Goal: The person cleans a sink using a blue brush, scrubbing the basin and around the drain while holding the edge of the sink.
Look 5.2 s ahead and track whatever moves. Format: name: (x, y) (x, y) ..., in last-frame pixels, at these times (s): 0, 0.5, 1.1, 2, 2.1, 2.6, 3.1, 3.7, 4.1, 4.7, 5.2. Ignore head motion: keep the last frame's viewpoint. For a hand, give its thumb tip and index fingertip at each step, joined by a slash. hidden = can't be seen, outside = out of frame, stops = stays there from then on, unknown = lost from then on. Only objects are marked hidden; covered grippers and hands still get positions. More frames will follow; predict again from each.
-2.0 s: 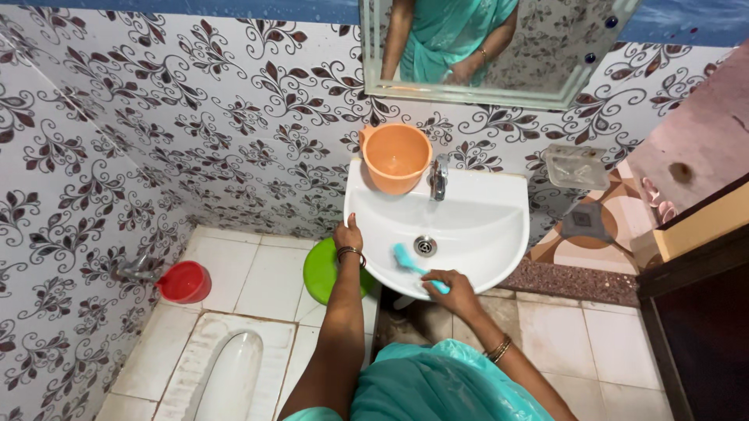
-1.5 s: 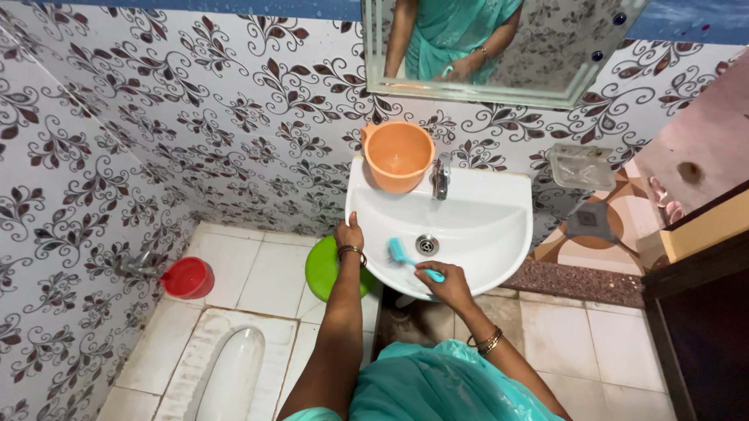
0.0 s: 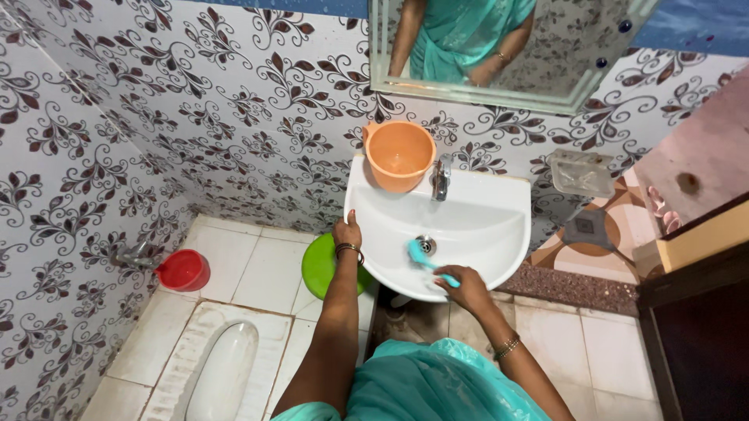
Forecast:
blue scrub brush: (431, 265) (409, 268) (419, 277) (439, 282) (481, 268) (417, 280) (438, 274) (428, 265) (474, 260) (443, 270) (406, 270)
right hand: (435, 282)/(437, 274) (417, 280)/(419, 272) (427, 292)/(428, 282) (443, 297)/(445, 287) (474, 289)/(475, 280) (430, 301)/(429, 290) (439, 292)/(441, 283) (431, 284)/(431, 273) (466, 283)/(465, 272) (451, 288)/(450, 277) (418, 291)/(417, 282)

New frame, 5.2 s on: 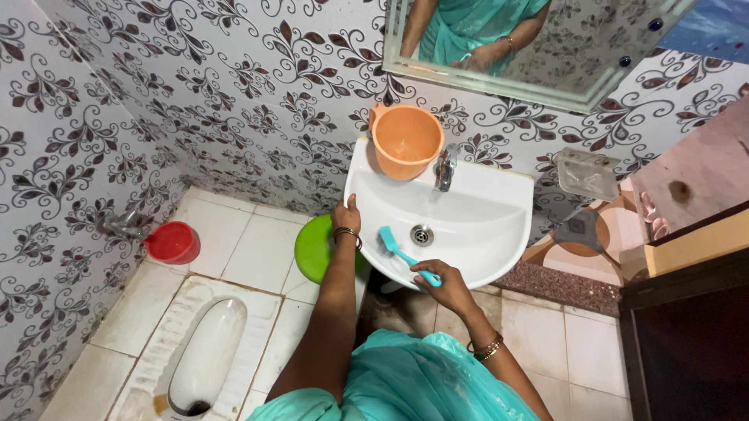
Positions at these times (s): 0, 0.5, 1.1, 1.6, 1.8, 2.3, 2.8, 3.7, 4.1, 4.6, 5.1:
blue scrub brush: (406, 257) (449, 252) (465, 251) (481, 248) (460, 251) (486, 244) (422, 262) (468, 251) (415, 261) (430, 274) (502, 254)
right hand: (417, 280)/(416, 270) (445, 275)/(442, 262) (457, 272)/(456, 261) (477, 285)/(474, 261) (460, 284)/(451, 261) (478, 276)/(478, 258) (435, 278)/(434, 268) (462, 276)/(457, 262) (430, 277)/(427, 266) (441, 291)/(439, 278) (496, 280)/(493, 268)

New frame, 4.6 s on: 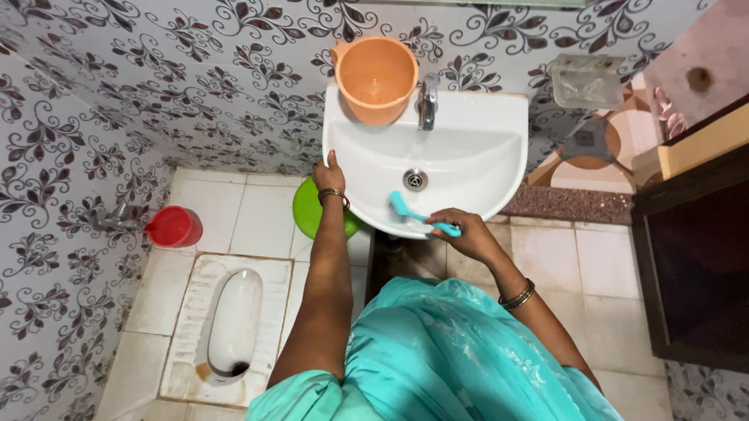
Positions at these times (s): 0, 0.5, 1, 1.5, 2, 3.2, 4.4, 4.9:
blue scrub brush: (420, 218) (492, 184) (501, 163) (457, 146) (472, 138) (482, 200) (387, 75) (409, 76)
right hand: (434, 233)/(430, 220) (489, 212)/(485, 201) (512, 188)/(517, 178) (462, 174)/(465, 165) (474, 162)/(479, 153) (480, 221)/(484, 214) (401, 84)/(400, 73) (424, 87)/(424, 76)

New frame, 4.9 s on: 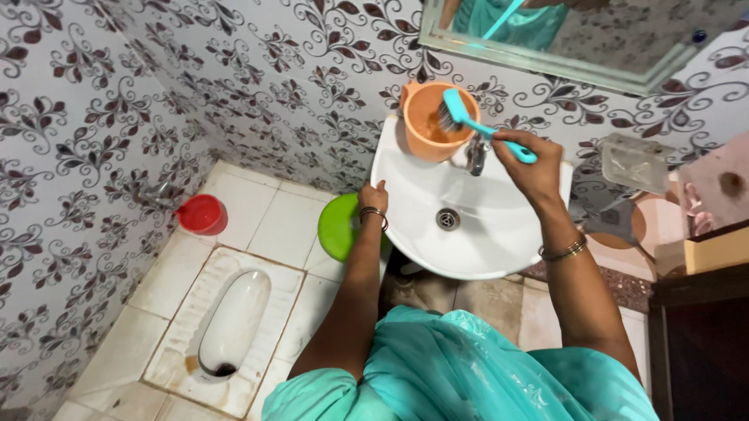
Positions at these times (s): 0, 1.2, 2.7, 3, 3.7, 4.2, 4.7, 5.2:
blue scrub brush: (485, 129) (520, 204) (561, 216) (525, 204) (553, 207) (543, 200) (511, 205) (504, 205)
right hand: (496, 142)/(498, 132) (519, 230)/(523, 222) (550, 235)/(558, 229) (519, 230)/(525, 222) (542, 229)/(549, 222) (536, 226)/(543, 218) (512, 232)/(517, 225) (506, 233)/(511, 226)

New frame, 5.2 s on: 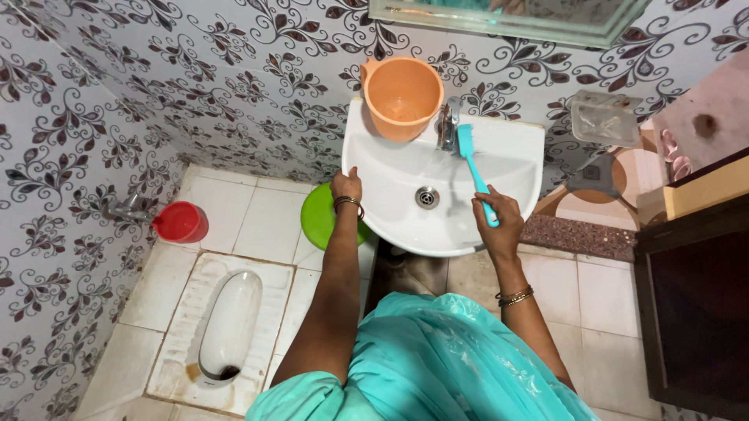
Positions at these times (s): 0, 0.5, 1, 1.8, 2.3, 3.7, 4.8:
blue scrub brush: (475, 174) (486, 178) (510, 179) (492, 166) (477, 162) (490, 219) (415, 231)
right hand: (480, 202)/(484, 195) (482, 209)/(487, 201) (501, 205)/(507, 197) (489, 196)/(495, 187) (476, 192)/(481, 184) (487, 234)/(492, 231) (433, 246)/(434, 238)

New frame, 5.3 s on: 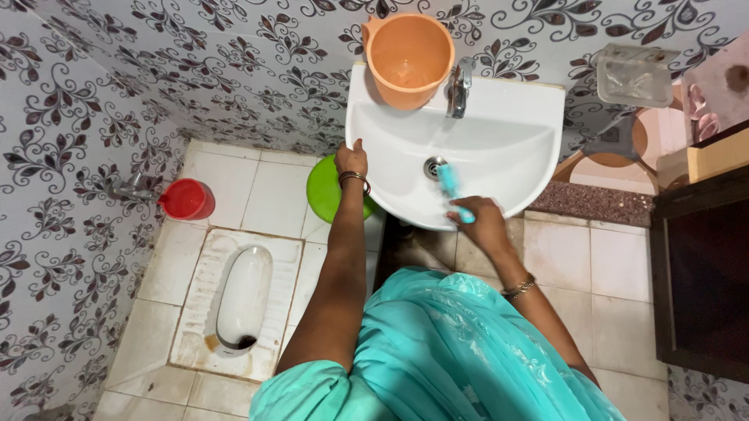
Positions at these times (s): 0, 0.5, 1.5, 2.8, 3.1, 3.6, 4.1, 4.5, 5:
blue scrub brush: (454, 193) (491, 176) (427, 194) (439, 201) (471, 192) (423, 196) (474, 192) (465, 197) (427, 202)
right hand: (447, 215)/(452, 202) (475, 200)/(485, 190) (429, 213)/(431, 202) (443, 219)/(445, 209) (475, 208)/(475, 199) (439, 215)/(438, 206) (476, 214)/(471, 203) (472, 214)/(471, 203) (445, 222)/(443, 212)

